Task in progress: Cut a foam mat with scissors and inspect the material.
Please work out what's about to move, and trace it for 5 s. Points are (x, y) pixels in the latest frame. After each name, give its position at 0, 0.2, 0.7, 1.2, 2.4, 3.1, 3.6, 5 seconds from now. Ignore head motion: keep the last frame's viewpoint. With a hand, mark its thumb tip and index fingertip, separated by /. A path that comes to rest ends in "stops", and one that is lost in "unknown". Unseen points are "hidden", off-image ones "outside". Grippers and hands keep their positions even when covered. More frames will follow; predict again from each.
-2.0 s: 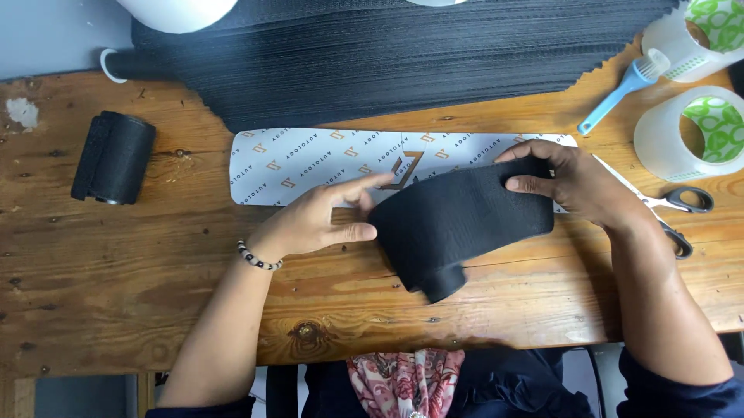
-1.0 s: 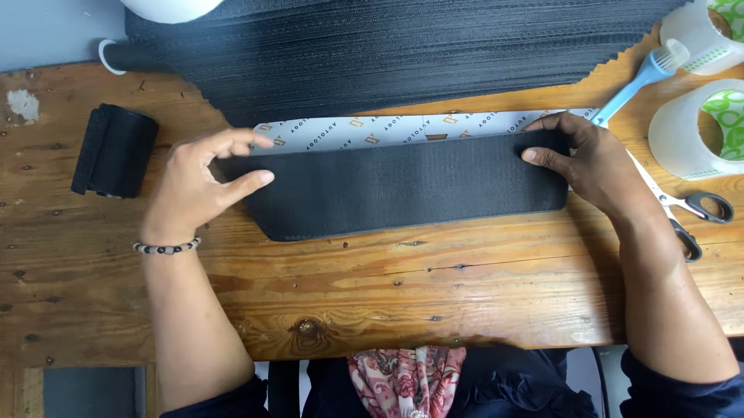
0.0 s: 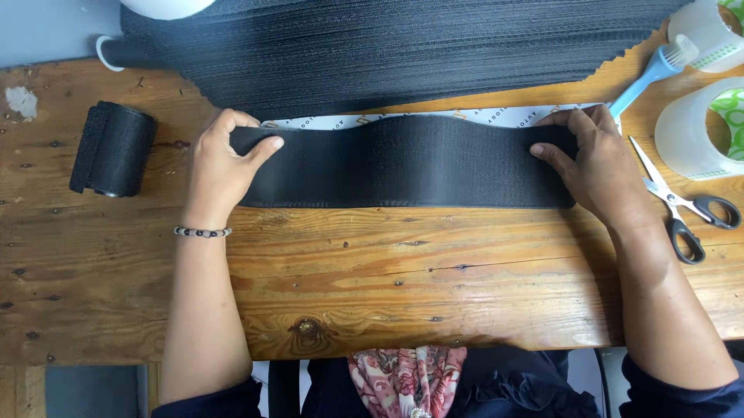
plain black fabric strip: (407, 163) (401, 162) (377, 243) (506, 315) (524, 168) (431, 178) (419, 192) (425, 163)
black foam mat with logo cutout and white printed backing: (465, 117) (465, 117) (465, 117) (465, 117) (465, 117) (465, 117) (465, 117) (420, 207)
left hand: (276, 141)/(254, 130) (259, 143)/(237, 133) (321, 204)/(310, 158) (497, 270)/(506, 139) (329, 226)/(320, 223) (285, 148)/(280, 143) (260, 170)/(254, 123) (259, 151)/(245, 138)
right hand: (537, 150)/(543, 122) (545, 147)/(552, 128) (504, 240)/(481, 207) (493, 256)/(491, 247) outside/(735, 61) (612, 146)/(605, 117) (612, 150)/(613, 138) (592, 156)/(619, 153)

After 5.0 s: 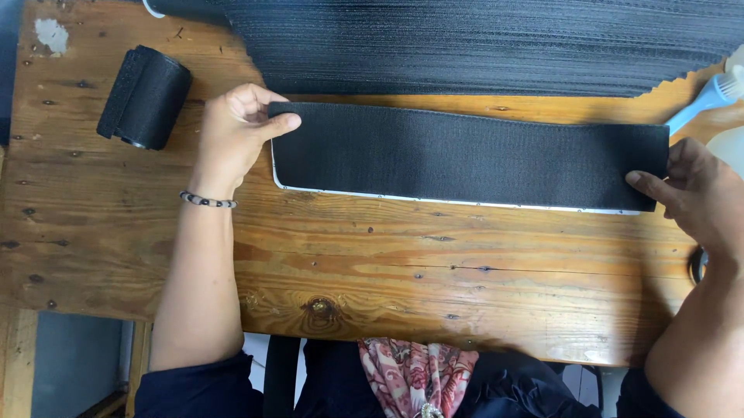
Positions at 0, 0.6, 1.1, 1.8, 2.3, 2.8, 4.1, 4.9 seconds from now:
plain black fabric strip: (465, 158) (466, 161) (438, 161) (436, 159) (437, 164) (456, 166) (453, 136) (430, 133)
black foam mat with logo cutout and white printed backing: (453, 202) (461, 114) (453, 113) (447, 108) (451, 114) (490, 217) (440, 101) (442, 100)
left hand: (299, 122)/(287, 106) (293, 121)/(280, 115) (274, 111)/(258, 102) (274, 115)/(260, 107) (274, 117)/(261, 108) (283, 119)/(268, 102) (251, 82)/(234, 85) (224, 84)/(201, 84)
right hand: (632, 174)/(660, 174) (628, 179)/(672, 178) (606, 195)/(619, 132) (593, 173)/(618, 144) (591, 182)/(616, 151) (628, 183)/(649, 136) (643, 167)/(679, 149) (623, 162)/(653, 151)

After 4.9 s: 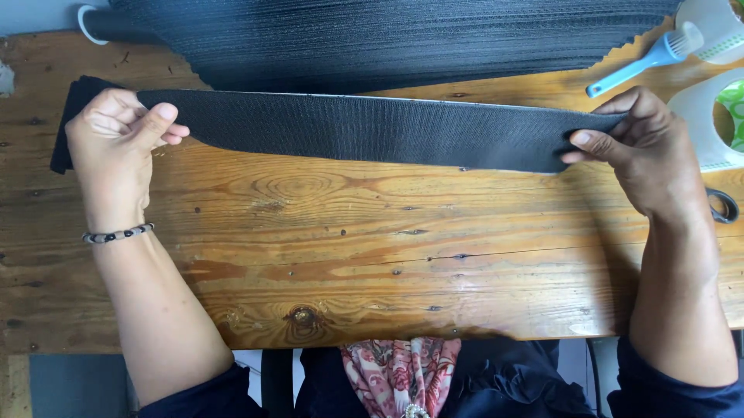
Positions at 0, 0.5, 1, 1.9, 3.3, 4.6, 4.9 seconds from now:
plain black fabric strip: (384, 130) (386, 126) (395, 131) (394, 128) (399, 120) hidden hidden
black foam mat with logo cutout and white printed backing: (378, 98) (392, 91) (398, 86) hidden (393, 126) (406, 120) (412, 118)
left hand: (171, 106)/(146, 109) (170, 106)/(148, 108) (179, 109)/(158, 115) (176, 108)/(155, 113) (207, 145)/(182, 138) (198, 115)/(176, 130) (206, 116)/(184, 127)
right hand: (578, 136)/(606, 122) (587, 134)/(613, 120) (591, 125)/(620, 121) (594, 124)/(626, 125) (593, 129)/(608, 119) (619, 115)/(632, 116) (625, 113)/(636, 112)

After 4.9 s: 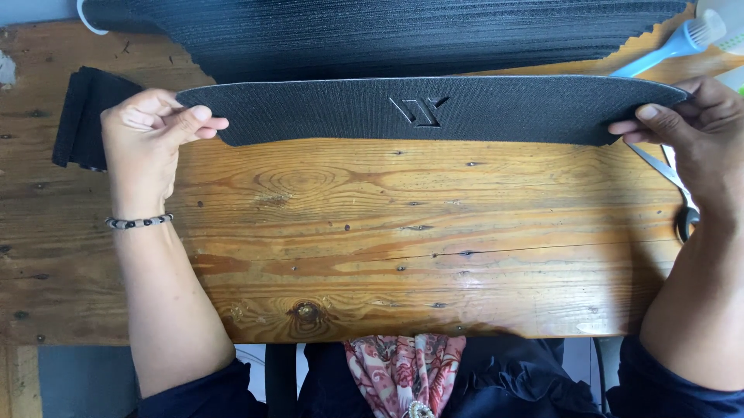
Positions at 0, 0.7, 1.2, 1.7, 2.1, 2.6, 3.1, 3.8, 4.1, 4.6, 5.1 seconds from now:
black foam mat with logo cutout and white printed backing: (420, 110) (430, 107) (432, 104) (433, 106) (433, 105) (432, 104) (434, 106) (429, 108) (393, 122) (380, 125) (384, 124)
left hand: (208, 107)/(187, 118) (209, 99)/(198, 104) (211, 100)/(195, 100) (209, 98)/(195, 104) (210, 97)/(199, 107) (212, 100)/(196, 102) (212, 99)/(195, 104) (204, 97)/(186, 106) (172, 89)/(159, 98) stops
right hand: (642, 105)/(655, 104) (656, 97)/(668, 98) (656, 94)/(679, 95) (659, 93)/(680, 93) (658, 95)/(674, 89) (657, 94)/(679, 97) (660, 92)/(676, 91) (654, 94)/(671, 95) (611, 119)/(641, 137) (596, 113)/(615, 130) (602, 108)/(618, 133)

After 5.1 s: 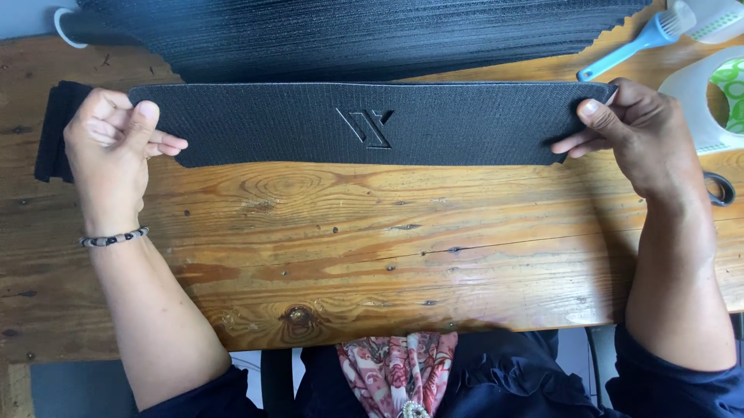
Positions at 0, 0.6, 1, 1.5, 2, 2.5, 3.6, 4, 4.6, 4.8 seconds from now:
black foam mat with logo cutout and white printed backing: (366, 125) (371, 128) (366, 128) (363, 130) (408, 126) (410, 127) (419, 123) (417, 123) (413, 127) (407, 135)
left hand: (151, 101)/(138, 113) (153, 104)/(139, 116) (152, 103)/(141, 116) (151, 101)/(144, 110) (202, 112)/(194, 124) (206, 115)/(194, 126) (216, 124)/(202, 130) (214, 119)/(200, 128) (213, 120)/(198, 126) (211, 127)/(197, 135)
right hand: (579, 101)/(596, 124) (591, 96)/(602, 125) (572, 104)/(583, 122) (565, 101)/(565, 109) (608, 82)/(611, 98) (612, 82)/(615, 100) (631, 74)/(645, 107) (627, 75)/(641, 110) (617, 80)/(637, 115) (606, 89)/(626, 125)

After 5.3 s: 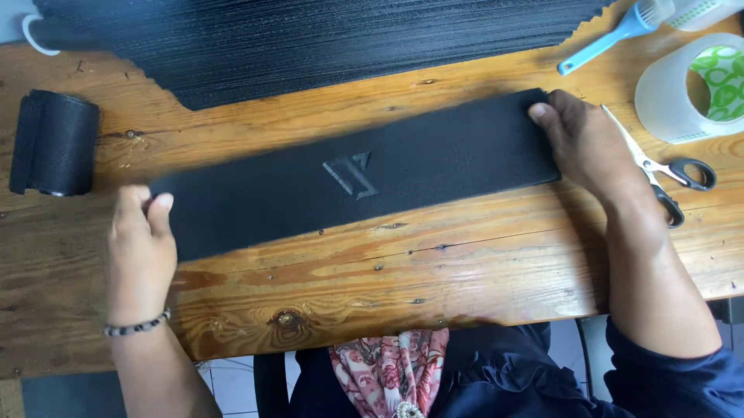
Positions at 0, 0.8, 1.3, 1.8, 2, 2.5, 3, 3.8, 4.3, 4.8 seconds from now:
black foam mat with logo cutout and white printed backing: (353, 174) (350, 184) (315, 205) (289, 215) (281, 213) (279, 210) (280, 211) (282, 209) stops
left hand: (163, 199)/(149, 198) (161, 214)/(151, 216) (262, 186)/(226, 132) (459, 133)/(441, 131) (449, 124)/(432, 125) (437, 109)/(423, 116) (429, 108)/(418, 118) (430, 116)/(414, 127) (443, 111)/(426, 130) (441, 112)/(429, 127)
right hand: (535, 110)/(560, 132) (526, 114)/(556, 134) (486, 134)/(510, 147) (464, 143)/(471, 148) (461, 153)/(474, 160) (458, 172)/(470, 177) (454, 173)/(472, 174) (456, 170)/(470, 165) (456, 159)/(466, 167) (458, 156)/(468, 165)

